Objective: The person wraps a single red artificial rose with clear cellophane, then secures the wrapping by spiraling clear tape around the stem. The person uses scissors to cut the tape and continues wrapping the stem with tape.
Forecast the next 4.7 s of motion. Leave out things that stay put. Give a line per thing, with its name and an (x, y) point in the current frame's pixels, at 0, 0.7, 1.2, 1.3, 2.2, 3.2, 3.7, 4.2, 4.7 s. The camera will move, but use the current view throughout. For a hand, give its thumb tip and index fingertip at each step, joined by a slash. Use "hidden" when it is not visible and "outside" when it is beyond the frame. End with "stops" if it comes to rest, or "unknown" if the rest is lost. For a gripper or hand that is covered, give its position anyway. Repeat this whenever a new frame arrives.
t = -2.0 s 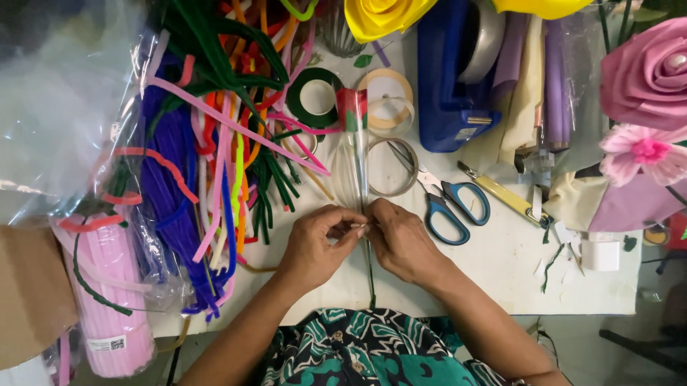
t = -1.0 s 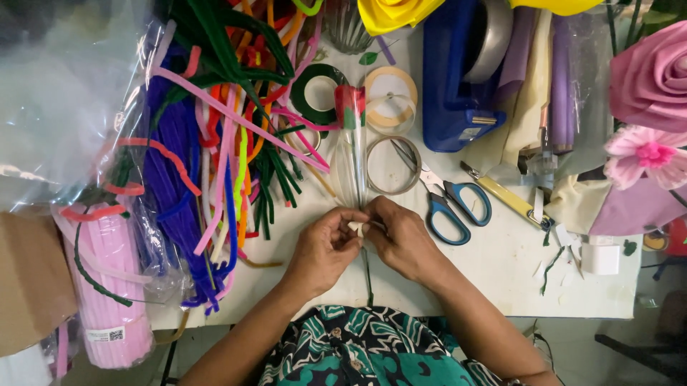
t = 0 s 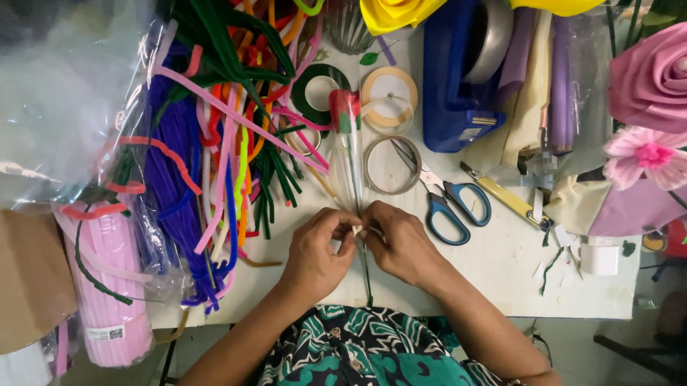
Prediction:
cream ribbon: (357, 229) (358, 223) (357, 220) (357, 221) (354, 220) (355, 217) (352, 212) (353, 212) (353, 217)
left hand: (350, 232)/(358, 222) (354, 224)/(345, 218) (357, 223)/(347, 215) (358, 223)/(347, 214) (355, 220)/(344, 220) (353, 216)/(356, 207) (350, 211)/(342, 200) (350, 211)/(343, 203) (346, 216)/(350, 206)
right hand: (366, 233)/(364, 228) (370, 232)/(366, 227) (367, 226)/(363, 225) (366, 225)/(364, 225) (362, 224)/(361, 221) (361, 225)/(362, 217) (360, 219)/(359, 217) (363, 212)/(361, 216) (360, 221)/(362, 221)

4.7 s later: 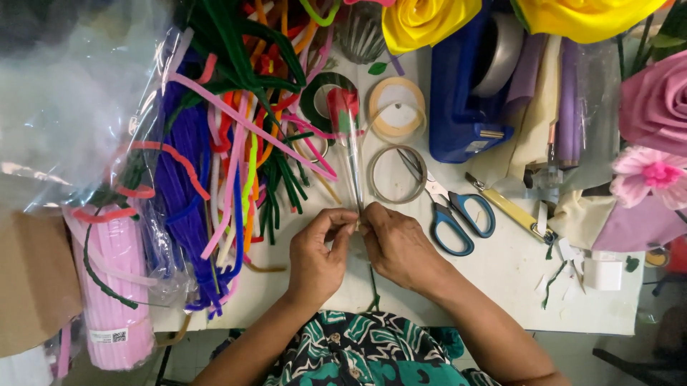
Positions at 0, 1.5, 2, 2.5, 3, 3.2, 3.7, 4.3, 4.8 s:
left hand: (351, 224)/(356, 214) (355, 221)/(365, 215) (355, 218)/(366, 209) (350, 217)/(362, 209) (355, 219)/(369, 209) (354, 217)/(368, 206) (343, 213)/(355, 198) (349, 213)/(363, 202) (362, 216)/(372, 199)
right hand: (365, 229)/(367, 229) (376, 223)/(373, 225) (383, 216)/(377, 220) (382, 220)/(376, 221) (378, 219)/(375, 222) (377, 217)/(371, 223) (377, 214)/(375, 209) (377, 214)/(377, 211) (378, 213)/(372, 214)

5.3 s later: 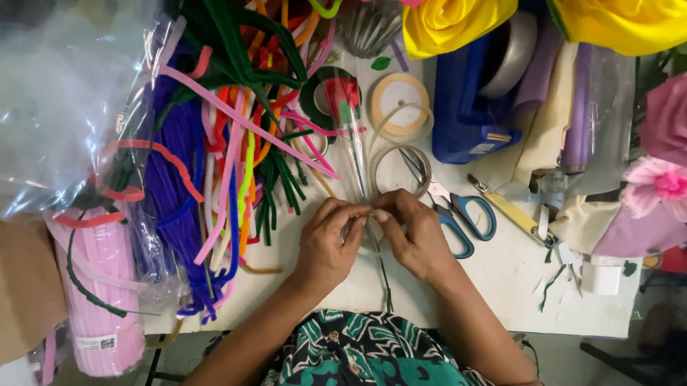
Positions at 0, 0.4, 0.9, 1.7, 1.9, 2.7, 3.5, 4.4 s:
red artificial rose in clear cellophane: (362, 182) (364, 182) (364, 188) (364, 190) (367, 189) (360, 192) stops
cream ribbon: (371, 216) (371, 215) (368, 222) (371, 225) (374, 228) (368, 231) (368, 232) (369, 241)
left hand: (362, 215)/(371, 208) (358, 216)/(362, 202) (352, 221)/(348, 208) (368, 223)/(347, 189) (368, 223)/(348, 185) (352, 231)/(343, 188) (351, 229)/(355, 234) (355, 251)/(367, 236)
right hand: (379, 210)/(376, 205) (380, 211)/(381, 216) (388, 211)/(383, 222) (381, 229)/(380, 233) (384, 232)/(377, 238) (374, 234)/(380, 227) (383, 223)/(382, 236) (371, 238)/(370, 243)

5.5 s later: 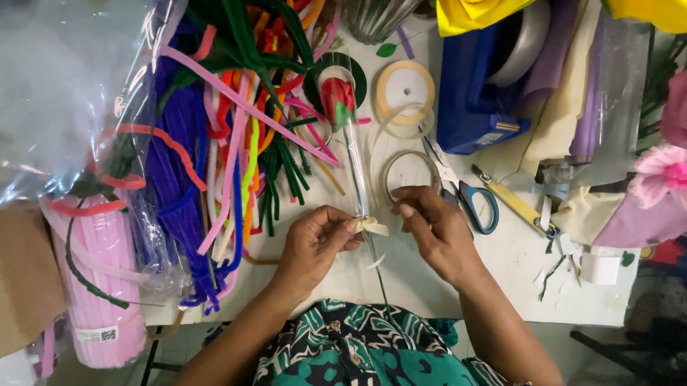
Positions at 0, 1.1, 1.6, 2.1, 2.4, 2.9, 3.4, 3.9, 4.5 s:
red artificial rose in clear cellophane: (359, 187) (372, 190) (376, 188) (376, 188) (377, 189) (373, 189) (361, 194) (357, 194) (342, 187)
cream ribbon: (369, 226) (373, 234) (378, 234) (376, 233) (387, 232) (396, 238) (389, 237) (382, 238) (378, 233)
left hand: (353, 223)/(355, 223) (368, 235)/(367, 235) (362, 234)/(358, 243) (358, 233)/(354, 244) (380, 233)/(380, 227) (389, 236)/(383, 227) (382, 228)/(378, 226) (381, 243)/(374, 231) (367, 241)/(356, 230)
right hand: (404, 207)/(396, 193) (377, 239)/(390, 240) (393, 234)/(404, 239) (394, 234)/(399, 241) (389, 235)/(395, 243) (397, 248)/(403, 256) (396, 244)/(404, 245) (386, 232)/(389, 241) (472, 225)/(487, 211)

